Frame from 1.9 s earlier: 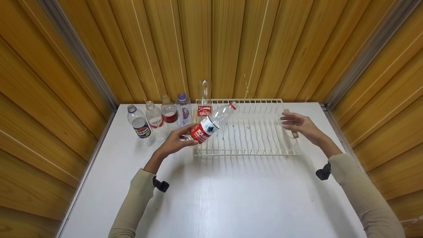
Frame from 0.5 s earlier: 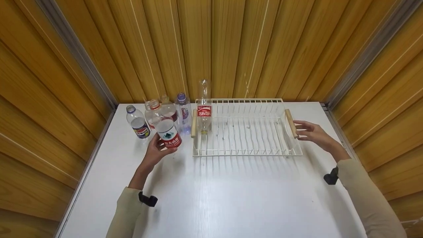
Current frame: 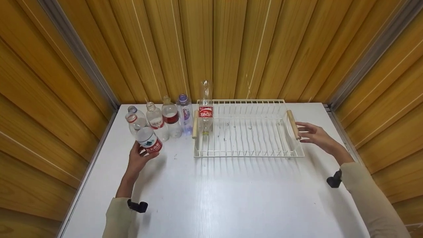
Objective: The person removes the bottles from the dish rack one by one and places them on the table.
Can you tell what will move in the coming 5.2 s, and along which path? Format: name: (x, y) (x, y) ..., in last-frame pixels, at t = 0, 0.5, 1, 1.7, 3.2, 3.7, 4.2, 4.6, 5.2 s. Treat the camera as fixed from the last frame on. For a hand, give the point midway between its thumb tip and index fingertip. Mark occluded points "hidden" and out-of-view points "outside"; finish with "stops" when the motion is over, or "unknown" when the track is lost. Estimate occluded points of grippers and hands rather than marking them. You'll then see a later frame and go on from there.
clear bottle with red and white label and green logo: (144, 136) (129, 142) (127, 144) (124, 136) stops
left hand: (155, 146) (138, 153) (135, 154) (133, 146) (131, 156) (153, 153) (172, 148) (185, 143) (198, 144)

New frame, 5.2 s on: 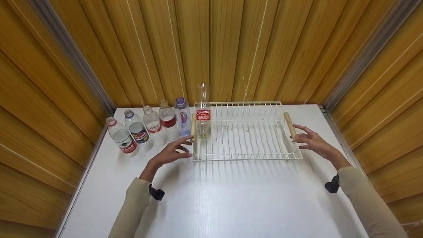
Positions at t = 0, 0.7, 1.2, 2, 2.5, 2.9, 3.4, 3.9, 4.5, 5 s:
clear Coca-Cola bottle with yellow neck ring: (204, 112) (204, 112) (204, 112) (204, 112) (204, 112) (203, 111) (204, 111) (218, 107) (241, 111) (240, 112)
right hand: (298, 134) (298, 133) (297, 119) (242, 118) (216, 122) (209, 122) (205, 124) (220, 118) (244, 124) (251, 126)

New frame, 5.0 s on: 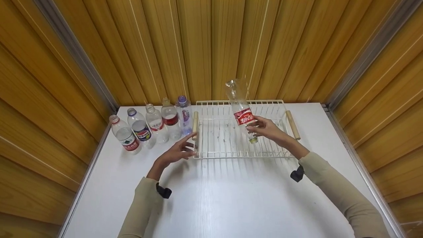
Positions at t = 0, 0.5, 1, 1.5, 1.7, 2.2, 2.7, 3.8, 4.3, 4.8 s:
clear Coca-Cola bottle with yellow neck ring: (241, 110) (233, 127) (235, 131) (238, 135) (237, 136) (240, 137) (237, 142) (226, 140) (215, 136) (205, 131)
left hand: (200, 145) (199, 145) (199, 144) (196, 137) (205, 136) (218, 139) (222, 149) (212, 148) (202, 145) (193, 142)
right hand: (252, 124) (254, 127) (255, 130) (259, 134) (259, 135) (262, 136) (259, 138) (276, 129) (292, 126) (299, 126)

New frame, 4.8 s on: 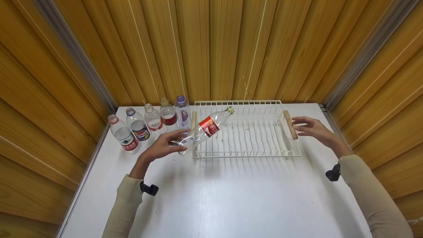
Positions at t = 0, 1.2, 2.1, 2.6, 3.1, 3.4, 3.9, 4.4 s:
clear Coca-Cola bottle with yellow neck ring: (203, 130) (180, 126) (162, 138) (155, 146) (130, 156) (114, 159) (110, 157) (108, 152)
left hand: (192, 142) (182, 144) (173, 147) (162, 155) (140, 164) (125, 167) (118, 164) (118, 160)

